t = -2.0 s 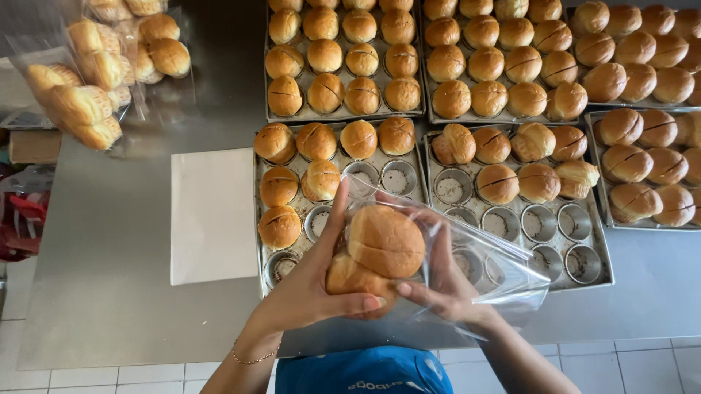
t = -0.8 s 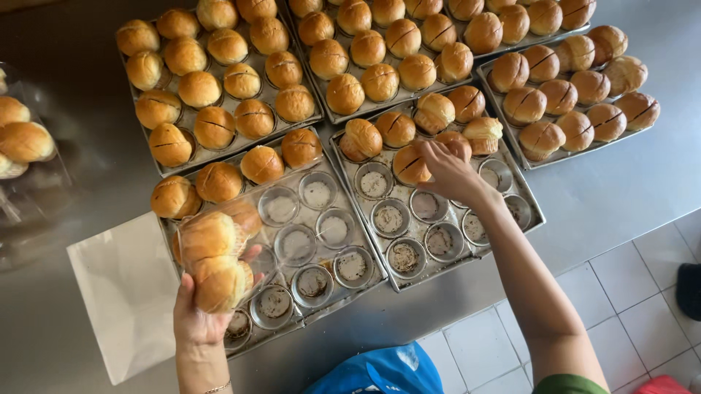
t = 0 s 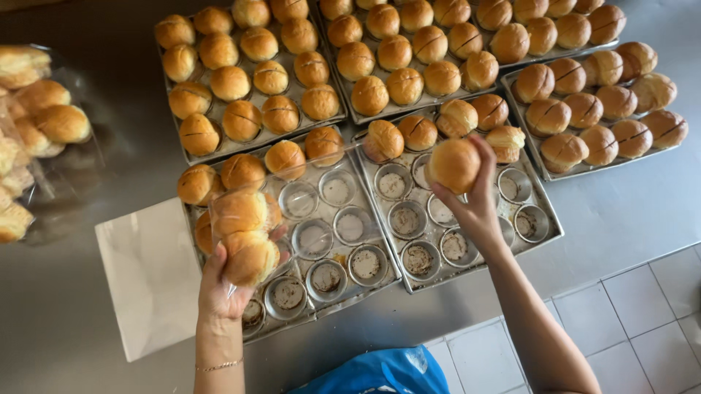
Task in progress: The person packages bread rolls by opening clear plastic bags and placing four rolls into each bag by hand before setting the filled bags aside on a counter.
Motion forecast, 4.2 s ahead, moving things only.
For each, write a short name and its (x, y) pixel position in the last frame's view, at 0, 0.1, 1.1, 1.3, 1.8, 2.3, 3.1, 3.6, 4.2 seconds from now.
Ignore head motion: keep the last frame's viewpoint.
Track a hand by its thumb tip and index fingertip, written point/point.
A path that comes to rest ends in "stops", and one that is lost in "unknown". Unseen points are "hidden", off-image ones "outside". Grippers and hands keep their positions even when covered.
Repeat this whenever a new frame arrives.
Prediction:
clear plastic bag of rolls: (254, 230) (251, 228) (272, 240) (252, 248) (105, 293) (118, 244) (235, 241) (303, 256) (321, 265)
bread roll: (455, 165) (399, 197) (222, 308) (183, 329) (78, 337) (79, 280) (237, 307) (334, 355) outside
bread roll: (324, 144) (324, 144) (324, 144) (324, 144) (324, 144) (330, 172) (329, 265) (397, 286) (401, 286)
left hand: (221, 248)/(246, 211) (218, 239)/(238, 205) (183, 320)/(206, 263) (212, 310)/(181, 280) (64, 343)/(33, 331) (57, 283)/(45, 274) (237, 311)/(169, 300) outside/(274, 300) outside/(263, 322)
right hand: (426, 196)/(462, 147) (403, 236)/(405, 171) (261, 321)/(262, 267) (238, 324)/(221, 283) (316, 182)/(327, 137) (309, 199)/(346, 153) (315, 328)/(366, 253) (418, 347)/(447, 273) (438, 362)/(438, 262)

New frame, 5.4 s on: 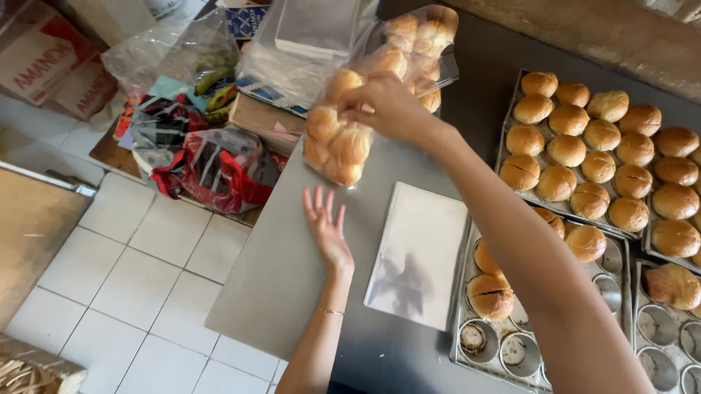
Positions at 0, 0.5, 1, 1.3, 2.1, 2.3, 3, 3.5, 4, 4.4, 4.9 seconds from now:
clear plastic bag of rolls: (342, 129) (326, 131) stops
clear plastic bag: hidden (418, 263) (429, 285) (455, 351) (512, 393) (560, 371) outside (406, 301) (410, 277) (494, 309) (611, 360)
bread roll: (491, 297) (491, 297) (491, 297) (491, 297) (491, 297) (491, 297) (491, 297) (491, 297) (490, 311) (570, 350) (569, 327)
left hand: (322, 215)/(304, 197) (400, 317)/(414, 305) (407, 318)/(402, 317) outside outside (574, 391)/outside outside (353, 317)/(369, 290) (340, 301)/(354, 273) (404, 302)/(440, 271) (494, 376)/(565, 311)
right hand: (346, 122)/(346, 123) (421, 276)/(417, 264) (397, 360)/(403, 330) outside/(492, 363) outside/(667, 357) (584, 383)/(590, 378) (619, 378)/(542, 336) (532, 354)/(530, 319) (491, 334)/(492, 304) (560, 382)/(589, 335) (562, 364)/(601, 306)

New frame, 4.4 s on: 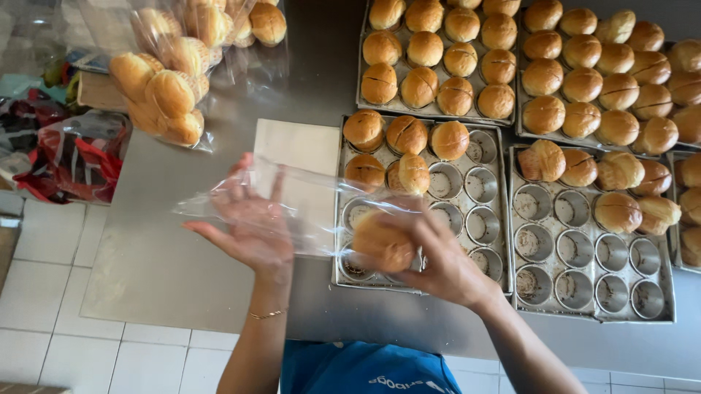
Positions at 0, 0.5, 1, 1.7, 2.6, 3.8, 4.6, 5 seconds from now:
clear plastic bag: (290, 219) (394, 237) (476, 279) (568, 245) (615, 189) (649, 313) (634, 303) (585, 248)
bread roll: (382, 241) (376, 218) (460, 246) (551, 225) (588, 200) (606, 326) (599, 310) (555, 253)
bread roll: (618, 212) (618, 212) (618, 212) (618, 212) (632, 289) (589, 294) (601, 268) (557, 213)
left hand: (189, 235)/(229, 195) (264, 281)/(333, 199) (465, 242)/(446, 206) (573, 236)/(537, 200) (622, 211)/(555, 174) (613, 384)/(627, 254) (631, 325)/(602, 222) (582, 242)/(553, 189)
right hand: (378, 273)/(385, 220) (358, 254)/(403, 189) (438, 275)/(495, 239) (629, 351)/(608, 297) (632, 312)/(684, 281) (599, 357)/(651, 292) (629, 318)/(633, 264) outside

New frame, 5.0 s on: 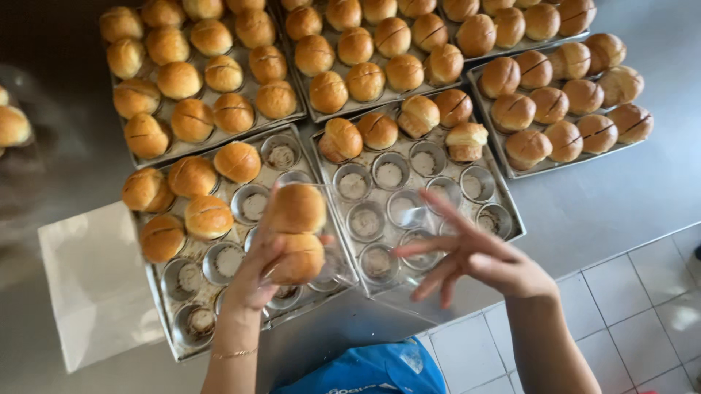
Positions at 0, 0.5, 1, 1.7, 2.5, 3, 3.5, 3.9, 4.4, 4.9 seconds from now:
clear plastic bag: (318, 241) (279, 208) (279, 207) (297, 236) (147, 282) (22, 332) outside (43, 300) (160, 302) (273, 288)
bread roll: (292, 258) (271, 245) (271, 240) (261, 255) (100, 283) outside outside outside (100, 336) (204, 326)
bread roll: (297, 210) (254, 205) (255, 200) (275, 201) (157, 226) outside outside (21, 250) (131, 247) (229, 233)
bread roll: (466, 141) (461, 142) (468, 174) (348, 244) (184, 307) (63, 341) (28, 315) (109, 311) (219, 313) (300, 310)
bread roll: (208, 217) (208, 217) (208, 217) (208, 217) (208, 217) (208, 217) (199, 228) (202, 297) (285, 296) (363, 287)
left hand: (281, 249)/(281, 190) (250, 239)/(235, 194) (249, 233)/(239, 191) (216, 248)/(238, 182) (79, 327)/(104, 285) (0, 364)/outside outside (38, 342)/outside (191, 351)/(126, 323) (302, 348)/(271, 316)
right hand: (472, 261)/(436, 192) (454, 138)/(477, 132) (457, 199)/(481, 155) (350, 287)/(345, 212) (174, 363)/(167, 297) (173, 363)/(131, 341) (214, 257)/(200, 213) (182, 342)/(186, 264) (262, 375)/(310, 254) (374, 351)/(410, 267)

